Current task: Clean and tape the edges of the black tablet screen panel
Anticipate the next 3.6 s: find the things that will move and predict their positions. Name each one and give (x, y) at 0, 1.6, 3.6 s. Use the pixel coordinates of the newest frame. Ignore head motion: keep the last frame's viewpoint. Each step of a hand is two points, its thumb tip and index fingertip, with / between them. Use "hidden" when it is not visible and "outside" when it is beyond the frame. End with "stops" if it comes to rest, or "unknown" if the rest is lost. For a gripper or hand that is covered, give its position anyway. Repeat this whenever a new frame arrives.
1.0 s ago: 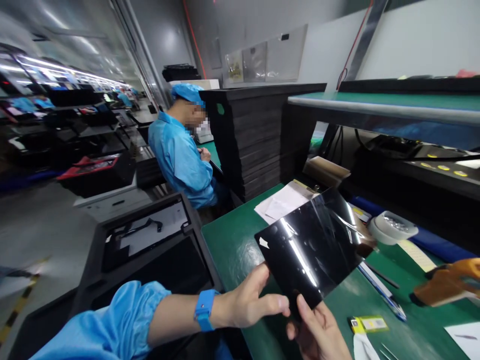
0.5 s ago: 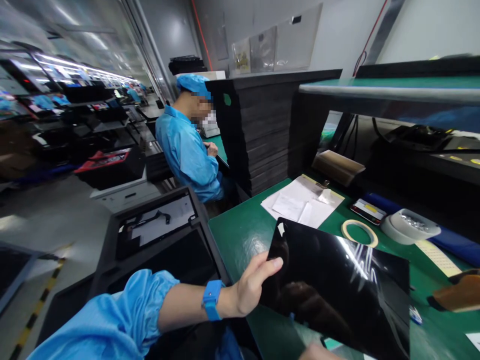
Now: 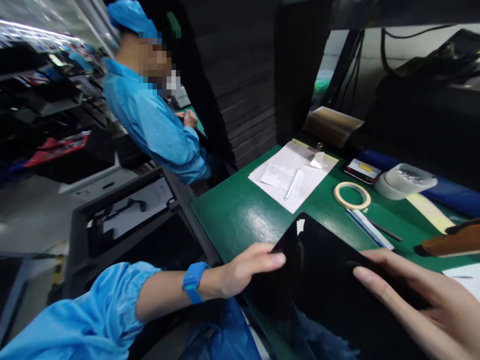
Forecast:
black tablet screen panel: (330, 295) (283, 244) (298, 250)
left hand: (286, 252)/(287, 276) (262, 210)/(279, 221) (276, 247)/(288, 251)
right hand: (367, 265)/(364, 254) (254, 308)/(265, 317) (321, 240)/(318, 242)

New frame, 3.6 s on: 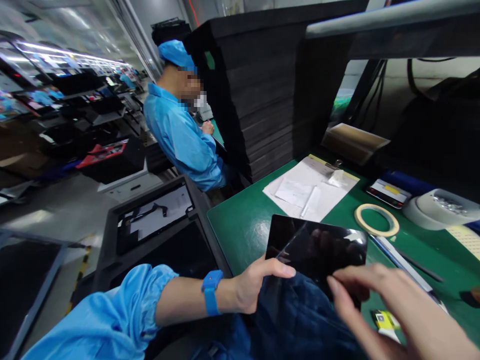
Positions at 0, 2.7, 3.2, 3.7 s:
black tablet screen panel: (315, 280) (310, 271) (314, 274) (313, 286)
left hand: (291, 273)/(303, 278) (287, 273)/(305, 268) (287, 271)/(292, 274) (276, 276)/(284, 272)

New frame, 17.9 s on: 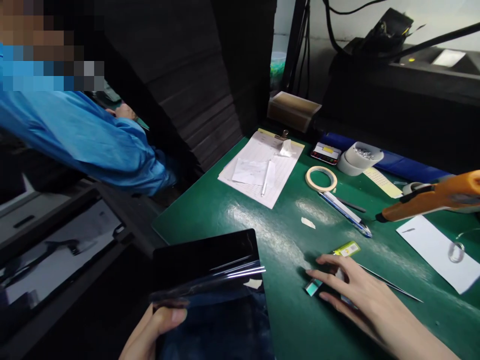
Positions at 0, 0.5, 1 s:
small teal and black block: (313, 286) (312, 284) (312, 258)
right hand: (323, 288)/(305, 272) (317, 282)/(309, 280) (308, 262)/(319, 264)

